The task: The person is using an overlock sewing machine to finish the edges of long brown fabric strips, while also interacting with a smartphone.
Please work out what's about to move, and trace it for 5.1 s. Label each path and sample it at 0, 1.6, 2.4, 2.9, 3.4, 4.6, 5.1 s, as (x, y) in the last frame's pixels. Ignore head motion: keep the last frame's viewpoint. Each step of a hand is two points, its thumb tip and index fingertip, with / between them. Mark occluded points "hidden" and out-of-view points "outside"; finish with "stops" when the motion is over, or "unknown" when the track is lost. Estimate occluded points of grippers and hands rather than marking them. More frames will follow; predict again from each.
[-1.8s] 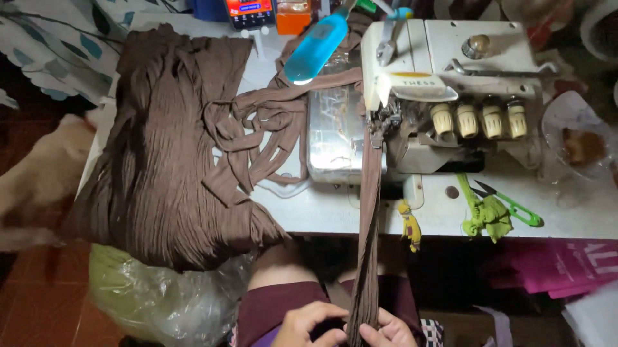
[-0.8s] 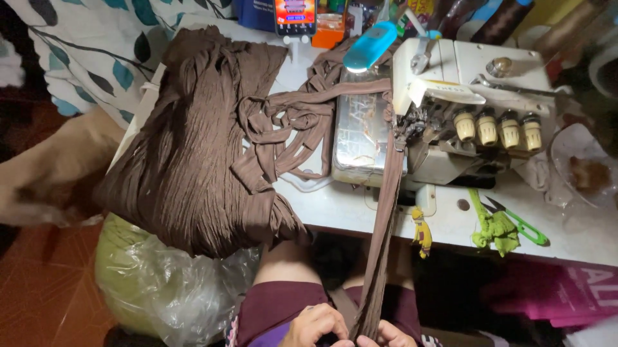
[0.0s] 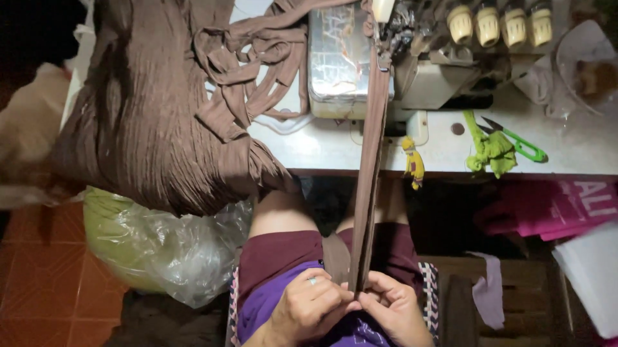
long brown fabric strip: (371, 154) (382, 110) (382, 87) (386, 91) stops
left hand: (357, 300)/(348, 299) (359, 97)/(381, 71) (360, 110)/(377, 65) outside outside outside outside
right hand: (353, 297)/(347, 281) (365, 204)/(367, 211) (376, 128)/(378, 132) (371, 127)/(366, 129) stops

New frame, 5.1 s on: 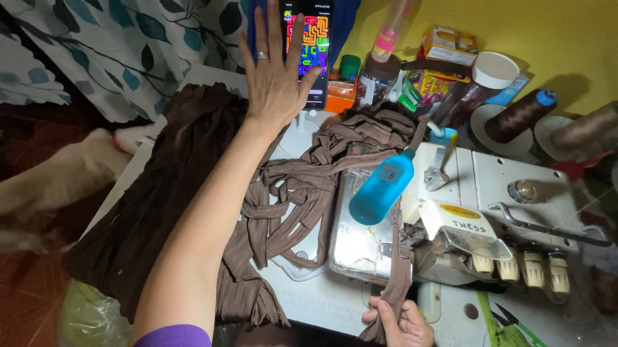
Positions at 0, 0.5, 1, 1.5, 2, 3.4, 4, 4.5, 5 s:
long brown fabric strip: (400, 270) (395, 270) (397, 283) (382, 314) (379, 319) (403, 295) (395, 280) (398, 274) (399, 274)
left hand: (325, 64)/(300, 16) (289, 122)/(282, 101) outside outside outside (375, 287)/(403, 269) (378, 294)/(400, 268) (381, 296)/(406, 267) (380, 295)/(402, 275)
right hand: (380, 300)/(375, 298) (399, 321)/(381, 307) outside outside outside unknown

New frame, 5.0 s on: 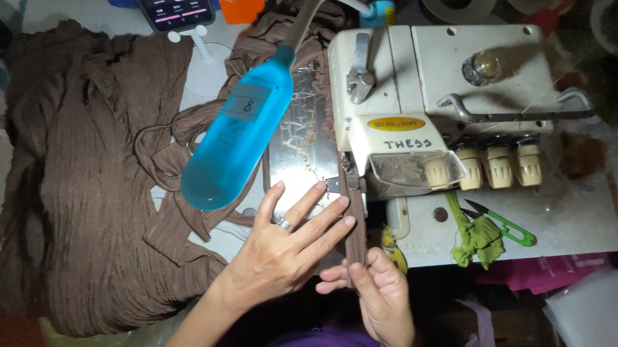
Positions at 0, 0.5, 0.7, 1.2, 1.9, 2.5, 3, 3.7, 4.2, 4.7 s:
long brown fabric strip: (354, 212) (354, 198) (352, 184) (313, 128) (228, 157) (241, 159) stops
long brown fabric strip: hidden hidden hidden hidden hidden hidden hidden (168, 250) (268, 313) (292, 315)
left hand: (329, 250)/(351, 220) (316, 233)/(344, 209) (323, 231)/(355, 196) (307, 220)/(328, 197) (142, 173)/(131, 173) (111, 275)/(77, 280) (83, 278)/(75, 282) (245, 327)/outside (234, 309)/(267, 285) (282, 321)/(298, 307)
right hand: (354, 266)/(356, 271) (358, 219)/(344, 233) (367, 206)/(358, 236) (389, 237)/(377, 264) (373, 243)/(369, 272) (354, 258)/(350, 275) (322, 282)/(320, 302) (205, 272)/(185, 276) (281, 344)/(264, 343) (311, 346)/(289, 324)

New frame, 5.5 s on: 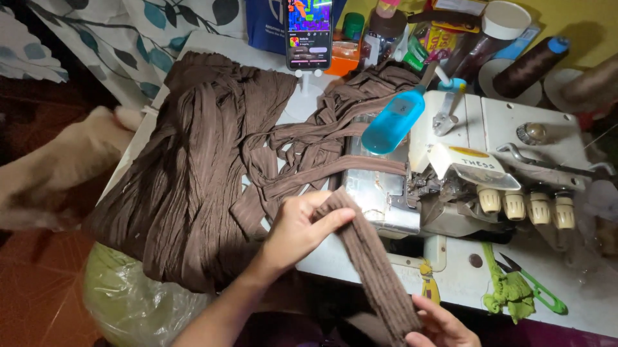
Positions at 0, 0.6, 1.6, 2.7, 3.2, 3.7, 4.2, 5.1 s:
long brown fabric strip: (377, 270) (399, 253) (400, 278) (375, 328) (383, 265) (378, 267) (376, 264) (378, 261)
blue gooseneck lamp: (393, 122) (393, 122) (393, 122) (393, 122) (393, 122) (393, 122) (393, 122) (382, 110)
left hand: (352, 214)/(355, 214) (368, 180)/(377, 183) (343, 66)/(334, 12) (357, 302)/(348, 287) (342, 68)/(334, 13) (336, 62)/(332, 14) (313, 45)/(319, 13) (387, 129)/(380, 102)
right hand: (407, 341)/(412, 298) (402, 318)/(414, 296) (411, 280)/(414, 284) (400, 314)/(392, 311) (409, 274)/(408, 266) (406, 274)/(404, 268) stops

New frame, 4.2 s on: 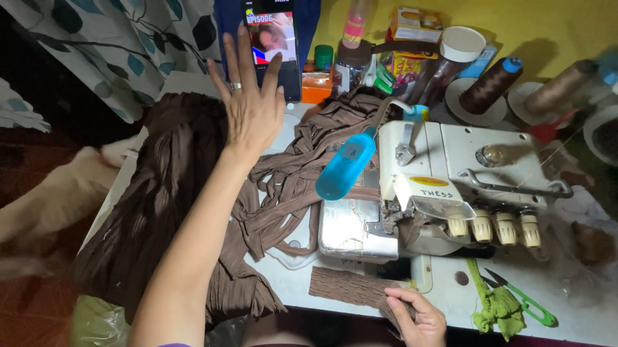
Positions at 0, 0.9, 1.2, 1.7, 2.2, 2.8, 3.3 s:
long brown fabric strip: (362, 291) (363, 288) (362, 289) outside outside (402, 292) (405, 286)
blue gooseneck lamp: (346, 166) (334, 154) (304, 136) (309, 145) stops
left hand: (278, 85)/(279, 57) (338, 174)/(329, 149) (303, 156)/(302, 135) outside outside (364, 231)/(359, 228) (351, 257)/(362, 243)
right hand: (390, 301)/(387, 292) (389, 300)/(385, 293) (390, 304)/(386, 296) outside outside (410, 335)/(429, 329) (446, 338)/(449, 335)

